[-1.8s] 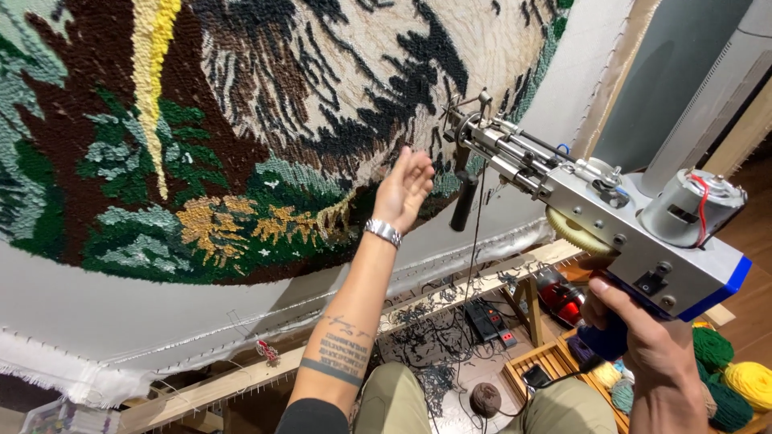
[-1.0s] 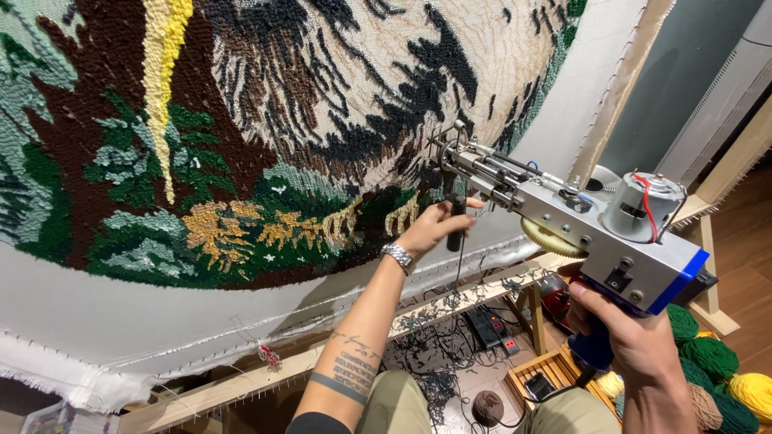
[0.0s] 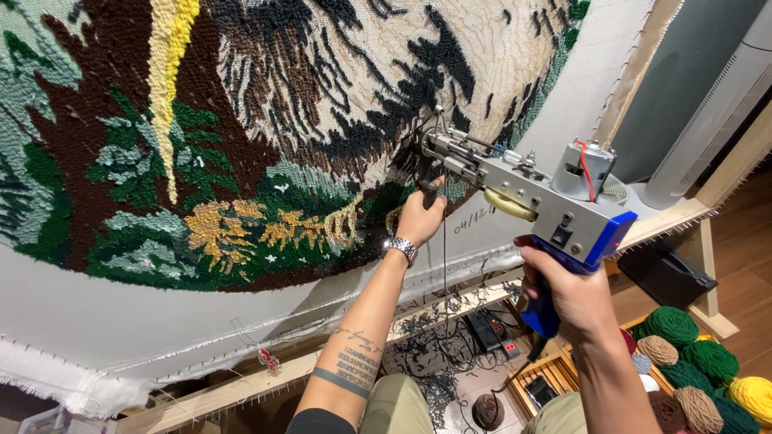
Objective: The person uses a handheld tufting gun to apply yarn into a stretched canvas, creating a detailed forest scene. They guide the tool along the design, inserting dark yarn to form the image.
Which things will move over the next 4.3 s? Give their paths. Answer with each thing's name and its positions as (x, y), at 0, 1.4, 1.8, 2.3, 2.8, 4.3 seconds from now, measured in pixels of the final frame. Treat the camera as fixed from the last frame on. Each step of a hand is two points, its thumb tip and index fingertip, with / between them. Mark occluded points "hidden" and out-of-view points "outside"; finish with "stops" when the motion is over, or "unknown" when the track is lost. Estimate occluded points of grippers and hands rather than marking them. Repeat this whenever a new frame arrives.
silver and blue tufting gun: (539, 203) (566, 218) (605, 227) (622, 226) (612, 237) (576, 263)
left hand: (444, 199)/(448, 193) (466, 194)/(472, 195) (487, 193)/(492, 197) (498, 182)/(501, 189) (420, 144)/(429, 148) (479, 242)/(486, 248)
right hand: (522, 253)/(526, 257) (551, 270)/(570, 273) (592, 279)/(604, 274) (606, 289)/(620, 313) (596, 305)/(614, 308) (572, 315)/(585, 319)

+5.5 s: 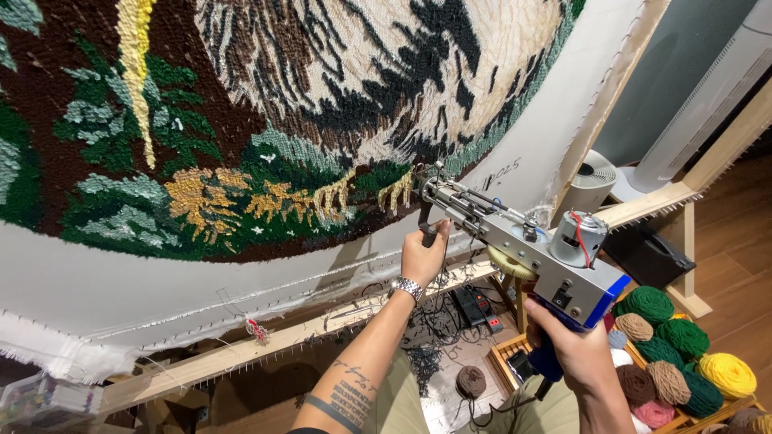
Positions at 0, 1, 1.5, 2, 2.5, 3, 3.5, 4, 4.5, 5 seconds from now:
silver and blue tufting gun: (534, 259) (530, 255) (520, 243) (478, 233) (490, 229) (496, 221) (506, 223) (547, 250) (540, 252) (530, 249)
left hand: (449, 225)/(452, 236) (442, 217)/(443, 239) (433, 209)/(427, 235) (412, 197)/(408, 220) (406, 196)/(388, 221) (411, 193)/(390, 219) (420, 193)/(399, 219) (465, 221)/(471, 224) (458, 228)/(463, 234) (448, 233)/(456, 239)
right hand: (528, 302)/(533, 305) (513, 302)/(524, 318) (501, 293)/(497, 292) (471, 289)/(484, 278) (465, 266)/(461, 267) (474, 263)/(470, 264) (483, 267)/(472, 263) (530, 302)/(541, 312) (527, 305)/(529, 303) (517, 300)/(505, 291)

